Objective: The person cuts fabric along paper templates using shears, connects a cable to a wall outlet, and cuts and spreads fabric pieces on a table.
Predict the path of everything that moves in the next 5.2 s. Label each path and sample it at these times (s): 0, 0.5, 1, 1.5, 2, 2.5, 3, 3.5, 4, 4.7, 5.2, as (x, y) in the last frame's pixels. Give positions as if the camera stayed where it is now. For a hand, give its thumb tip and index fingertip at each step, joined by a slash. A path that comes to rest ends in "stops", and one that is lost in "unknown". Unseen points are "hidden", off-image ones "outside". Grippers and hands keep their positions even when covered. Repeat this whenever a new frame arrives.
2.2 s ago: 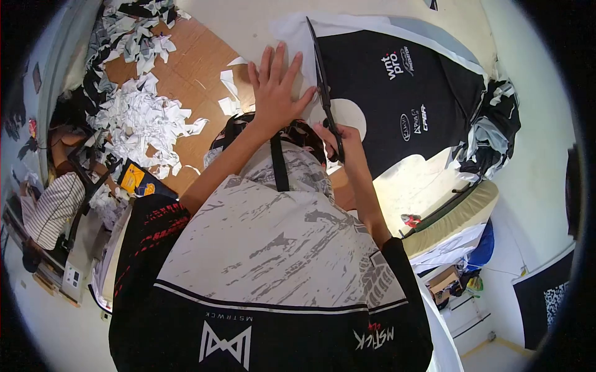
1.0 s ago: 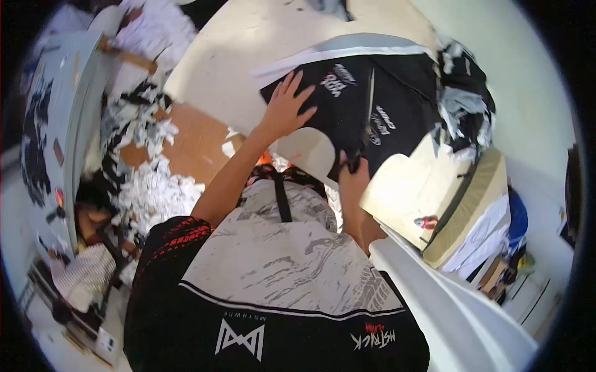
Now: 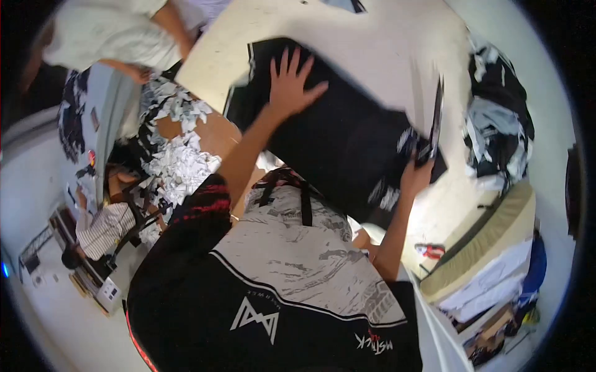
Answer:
large black shears: (434, 132) (424, 122) (409, 141) (405, 212) (410, 235) (411, 243) (389, 251) (382, 237) (382, 240) (381, 231) (378, 221)
black jersey panel with logos: (331, 130) (338, 97) (326, 78) (339, 80) (364, 128) (373, 141) (373, 177) stops
long white fabric offcut strip: hidden hidden (300, 141) (300, 141) (312, 146) (312, 169) (333, 186) (340, 189) (348, 194) (341, 195) (337, 190)
left hand: (326, 87)/(313, 56) (311, 55)/(293, 32) (292, 36)/(260, 18) (323, 34)/(302, 10) (352, 164)/(346, 136) (373, 213)/(383, 188) (362, 230)/(369, 214) (359, 231)/(365, 217) (358, 233)/(364, 218) (358, 233)/(360, 219) (353, 211)/(334, 191)
right hand: (416, 151)/(428, 155) (416, 144)/(423, 146) (386, 158)/(394, 166) (385, 233)/(385, 236) (399, 256)/(402, 262) (400, 264)/(402, 268) (391, 274)/(391, 272) (384, 260)/(386, 263) (381, 261)/(384, 265) (381, 252)/(386, 256) (381, 245)/(386, 248)

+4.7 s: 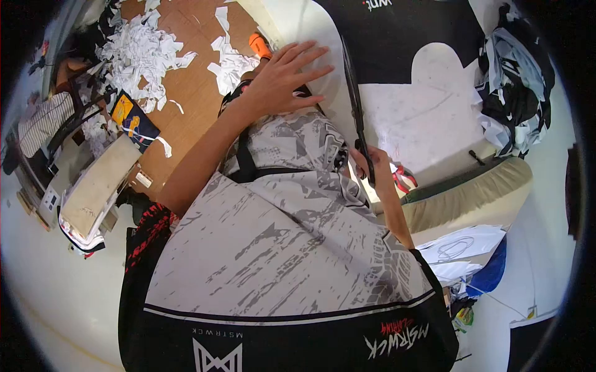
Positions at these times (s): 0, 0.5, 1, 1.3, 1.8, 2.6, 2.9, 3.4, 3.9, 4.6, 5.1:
large black shears: (358, 116) (358, 96) (360, 92) (365, 88) (372, 70) (380, 37) (370, 17) (360, 4) (348, 56) (305, 41) (269, 3)
long white fabric offcut strip: (307, 26) (304, 20) (301, 18) (301, 18) (295, 18) (283, 12) (278, 9) (273, 10) outside outside outside
left hand: (321, 97)/(332, 71) (321, 60)/(298, 14) (318, 59)/(295, 11) (316, 57)/(294, 11) (311, 56)/(289, 9) unknown
right hand: (350, 149)/(356, 161) (354, 136)/(360, 145) (354, 133)/(367, 145) (364, 126)/(377, 140) (378, 109)/(393, 120) (404, 71)/(423, 75) (402, 44)/(423, 44) (398, 29)/(415, 24) (363, 100)/(381, 110) (296, 83)/(311, 98) (258, 38)/(271, 48)

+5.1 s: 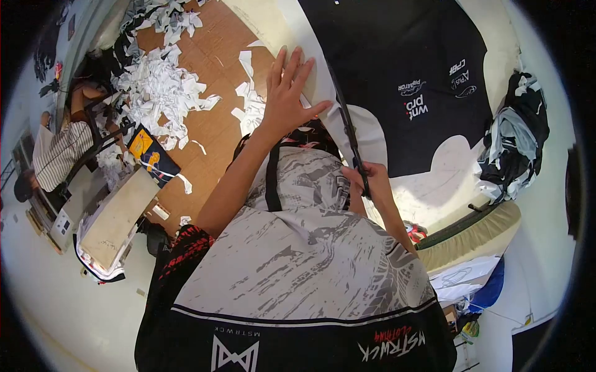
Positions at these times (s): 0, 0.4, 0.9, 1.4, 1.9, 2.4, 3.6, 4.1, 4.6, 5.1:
large black shears: (350, 132) (347, 111) (343, 86) (326, 38) (323, 22) outside outside hidden outside (370, 100)
long white fabric offcut strip: (317, 79) (313, 61) (306, 39) (292, 19) (285, 7) outside outside outside (279, 1) (306, 70)
left hand: (329, 103)/(315, 60) (333, 108)/(317, 63) (336, 108)/(321, 63) (322, 90)/(312, 45) outside outside outside outside outside (321, 172)/(333, 156)
right hand: (344, 170)/(352, 178) (340, 151)/(348, 163) (339, 132)/(349, 147) (326, 92)/(338, 109) (327, 82)/(340, 99) (301, 42)/(317, 63) outside outside outside/(332, 6) (345, 123)/(352, 156)

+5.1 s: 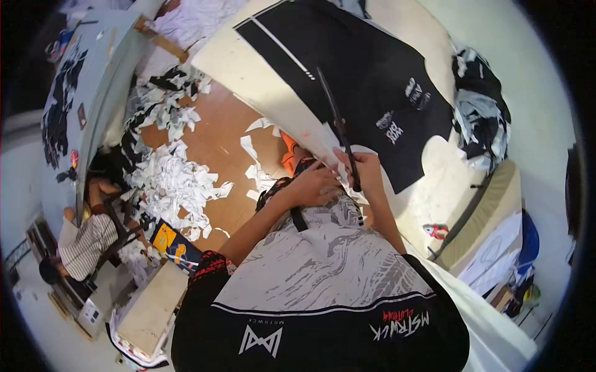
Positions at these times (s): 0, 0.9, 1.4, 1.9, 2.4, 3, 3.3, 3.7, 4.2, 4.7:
large black shears: (340, 127) (418, 196) (440, 205) (428, 179) (433, 191) (433, 195) (433, 195) (433, 195) (433, 195) hidden
black jersey panel with logos: (359, 79) (322, 84) (329, 32) hidden hidden hidden hidden hidden hidden hidden
plain black panel with grey and white edges: hidden hidden hidden (479, 110) (488, 118) (434, 150) (503, 146) (539, 179) (405, 105) (386, 123)
left hand: (335, 193)/(338, 180) (362, 165)/(366, 145) outside (446, 89)/(448, 78) (471, 116)/(464, 118) (468, 109)/(461, 125) (478, 20)/(470, 27) outside outside (350, 73)/(351, 54)
right hand: (337, 151)/(349, 170) (411, 220)/(408, 235) (436, 216)/(424, 228) (422, 187)/(414, 199) (426, 196)/(419, 204) (418, 157)/(428, 144) (526, 203)/(532, 190) (546, 265)/(551, 239) (504, 146)/(507, 141) (422, 174)/(436, 171)

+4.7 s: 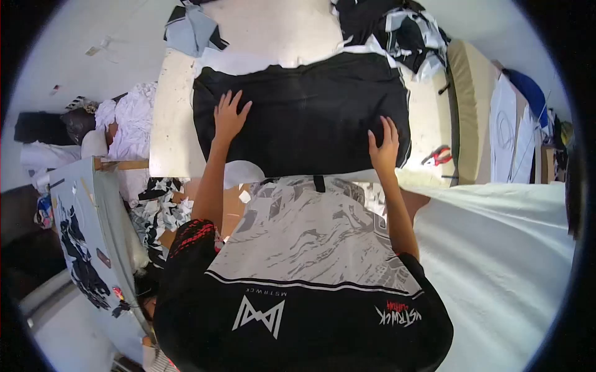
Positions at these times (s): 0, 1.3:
plain black panel with grey and white edges: (303, 116) (272, 89)
left hand: (249, 102)/(238, 87) (353, 150)/(361, 130)
right hand: (368, 130)/(379, 116) (396, 150)/(405, 139)

